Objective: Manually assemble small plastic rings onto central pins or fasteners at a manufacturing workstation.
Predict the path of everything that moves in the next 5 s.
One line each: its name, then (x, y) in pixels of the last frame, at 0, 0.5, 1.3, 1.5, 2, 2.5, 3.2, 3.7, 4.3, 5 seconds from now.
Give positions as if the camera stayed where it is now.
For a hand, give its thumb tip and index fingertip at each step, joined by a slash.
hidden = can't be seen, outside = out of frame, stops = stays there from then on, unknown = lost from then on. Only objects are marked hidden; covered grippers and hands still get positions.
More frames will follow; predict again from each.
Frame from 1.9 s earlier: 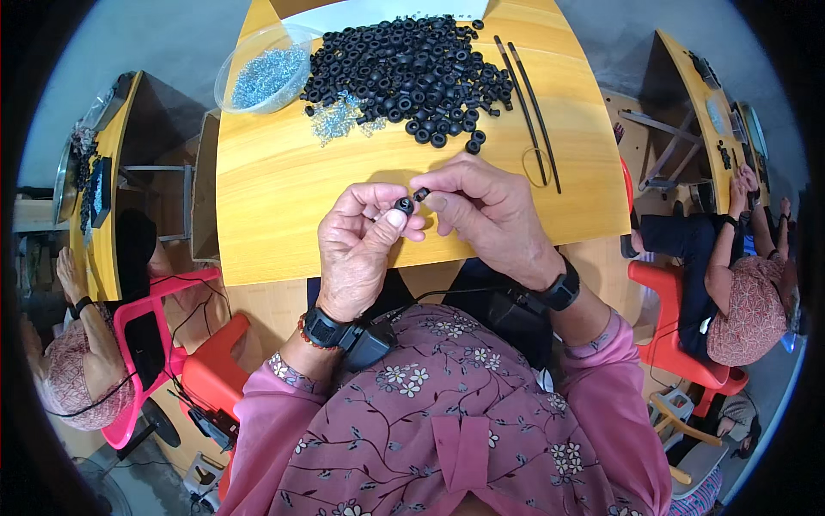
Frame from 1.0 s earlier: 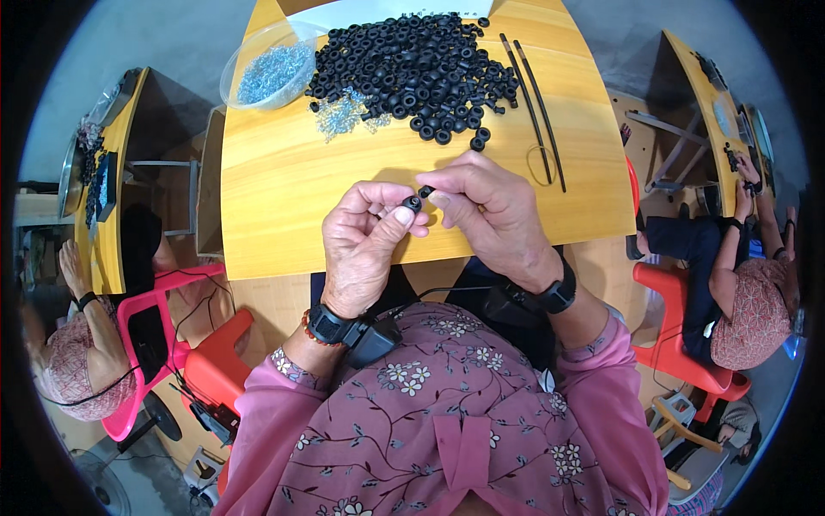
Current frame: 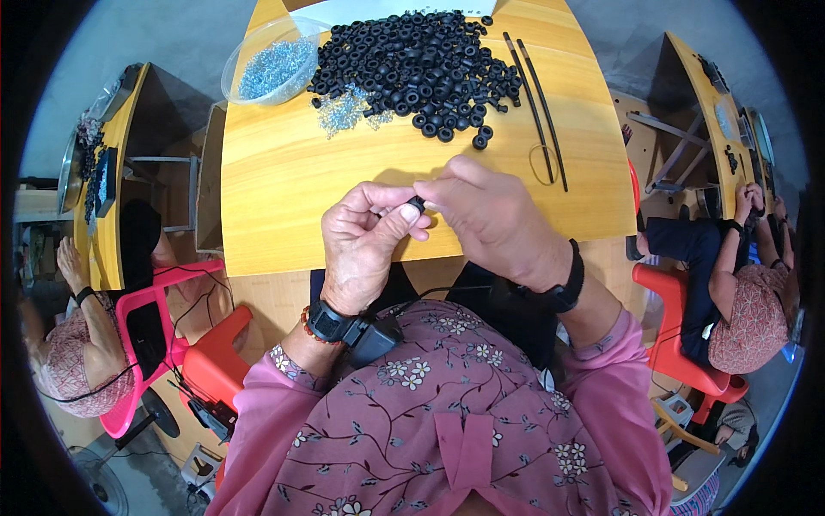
black plastic ring: (415, 204) (411, 198) (420, 205) (418, 205) (421, 210) (419, 201) (424, 203) (421, 205) (416, 201) (362, 200)
left hand: (410, 208)/(409, 197) (408, 198)/(407, 183) (414, 207)/(418, 195) (412, 206)/(416, 195) (411, 207)/(416, 197) (409, 202)/(417, 199) (408, 199)/(420, 192) (416, 211)/(420, 204) (414, 206)/(418, 199) (348, 205)/(354, 200)
right hand: (441, 205)/(429, 192) (437, 204)/(417, 183) (447, 214)/(428, 189) (442, 211)/(420, 188) (440, 210)/(411, 187) (424, 232)/(420, 186) (428, 225)/(429, 188) (425, 228)/(426, 181) (423, 221)/(423, 181) (463, 211)/(469, 181)

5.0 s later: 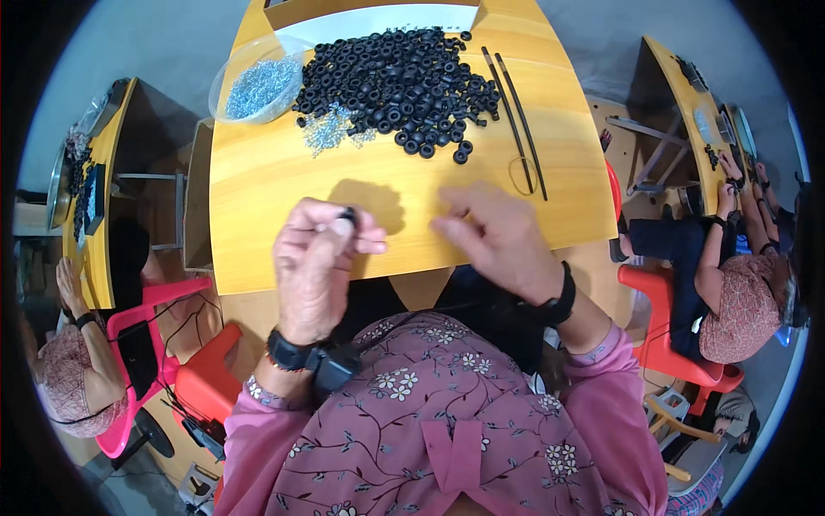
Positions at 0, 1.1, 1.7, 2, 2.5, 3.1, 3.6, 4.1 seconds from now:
black plastic ring: (460, 156) (446, 197) (416, 214) (405, 228) (359, 214) (347, 203) (366, 208) (380, 219)
left hand: (335, 222)/(341, 217) (167, 236)/(160, 226) (398, 225)/(396, 199) (396, 223)/(399, 205) (356, 218)/(363, 196) (346, 211)/(347, 188) (369, 222)/(365, 195) (383, 229)/(378, 206)
right hand: (446, 224)/(450, 194) (464, 206)/(458, 185) (428, 225)/(427, 204) (418, 240)/(408, 217) (387, 164)/(374, 144) (401, 186)/(404, 181) (391, 211)/(394, 213) (398, 213)/(403, 217)

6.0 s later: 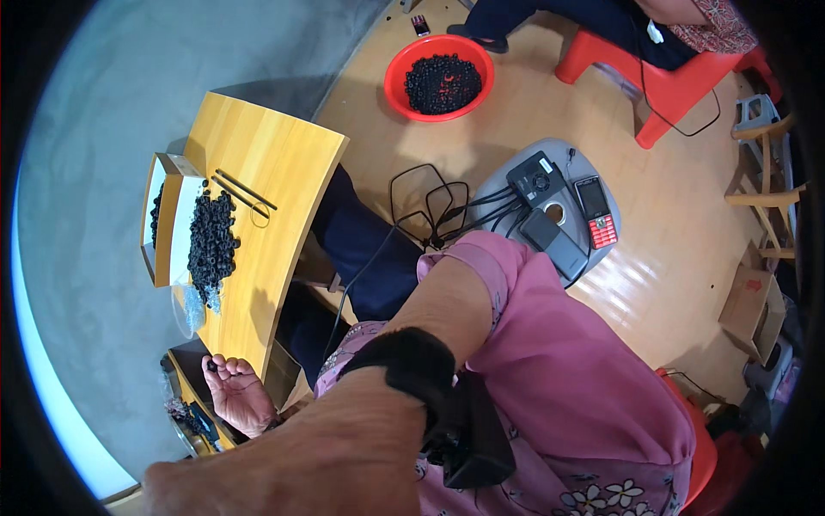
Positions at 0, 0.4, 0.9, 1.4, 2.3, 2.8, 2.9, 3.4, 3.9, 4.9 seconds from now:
black plastic ring: (211, 366) (197, 370) (191, 368) (195, 378) (203, 396) (195, 408) (190, 405) (181, 389) (180, 407) hidden
left hand: (208, 379)/(208, 361) (193, 376)/(195, 356) (186, 377)/(188, 356) (190, 381)/(194, 360) (199, 405)/(199, 390) (190, 415)/(192, 404) (186, 411)/(188, 400) (177, 394)/(178, 380) (176, 415)/(175, 400) (231, 379)/(234, 372)

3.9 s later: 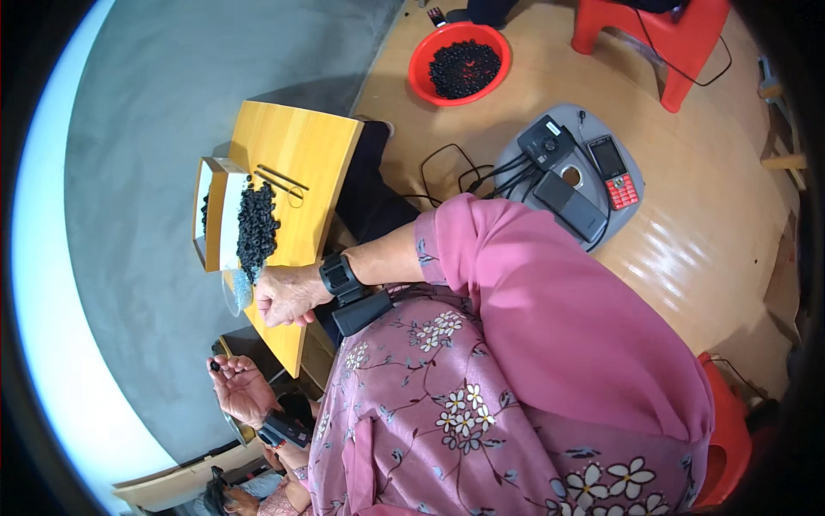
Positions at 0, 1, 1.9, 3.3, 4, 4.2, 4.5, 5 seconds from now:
black plastic ring: (214, 366) hidden (267, 315) (274, 316) (274, 302) stops
left hand: (210, 374)/(210, 359) (270, 352)/(274, 346) (263, 318)/(264, 313) (270, 321)/(270, 315) (273, 305)/(272, 301) stops
right hand: (275, 324)/(278, 323) (268, 329)/(274, 328) (399, 104)/(400, 104) (418, 94)/(421, 98) (275, 262)/(275, 257) (277, 271)/(275, 265) (273, 249)/(268, 245) (276, 201)/(277, 198)

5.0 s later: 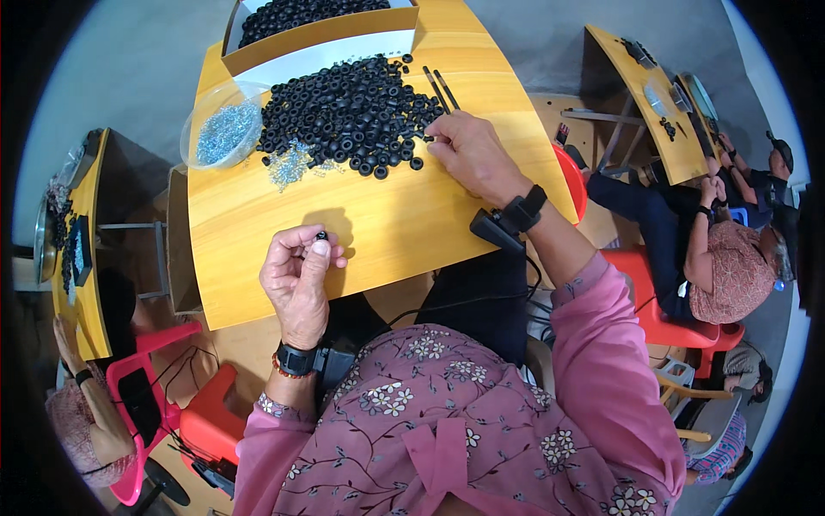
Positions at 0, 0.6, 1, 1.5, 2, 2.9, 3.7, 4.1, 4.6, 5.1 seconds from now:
black plastic ring: (321, 236) (328, 235) (328, 238) (327, 238) (327, 241) (341, 246) (351, 248) (348, 248) stops
small black plastic pin: (429, 138) (354, 230) (337, 229) (333, 234) hidden hidden hidden hidden (349, 236) hidden
left hand: (319, 243)/(317, 230) (328, 245)/(322, 226) (334, 247)/(321, 229) (335, 246)/(321, 229) (337, 247)/(322, 234) (337, 250)/(332, 241) (346, 251)/(338, 246) (341, 244)/(333, 237) (339, 247)/(323, 230) (342, 240)/(324, 221)
right hand: (438, 142)/(437, 137) (368, 230)/(357, 223) (348, 230)/(337, 222) (345, 234)/(334, 227) (341, 238)/(333, 233) (356, 241)/(341, 236) (364, 243)/(348, 235) (365, 246)/(345, 236) (359, 267)/(341, 228) (359, 256)/(347, 227)

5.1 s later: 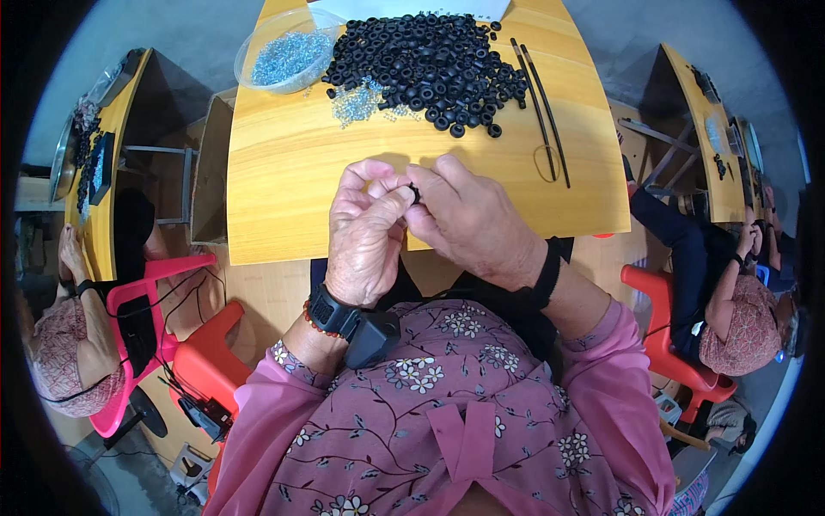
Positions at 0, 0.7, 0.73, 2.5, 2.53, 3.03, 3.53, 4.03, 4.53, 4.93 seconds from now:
black plastic ring: (494, 130) (494, 130) (494, 130) (496, 131) (494, 130) (425, 181) (392, 188) (392, 189) (377, 181) (376, 172)
left hand: (405, 191)/(389, 167) (407, 190)/(420, 187) (407, 190)/(419, 187) (168, 163)/(161, 168) (170, 163)/(163, 167) (409, 205)/(404, 170) (400, 195)/(386, 185) (390, 198)/(378, 187) (373, 188)/(366, 176) (372, 181)/(370, 172)
right hand: (419, 212)/(415, 178) (426, 212)/(426, 174) (426, 212)/(425, 175) (505, 141)/(509, 127) (502, 139)/(506, 125) (435, 188)/(428, 188) (440, 141)/(436, 118) (427, 147)/(434, 147) (422, 184)/(430, 178) (417, 187)/(431, 177)

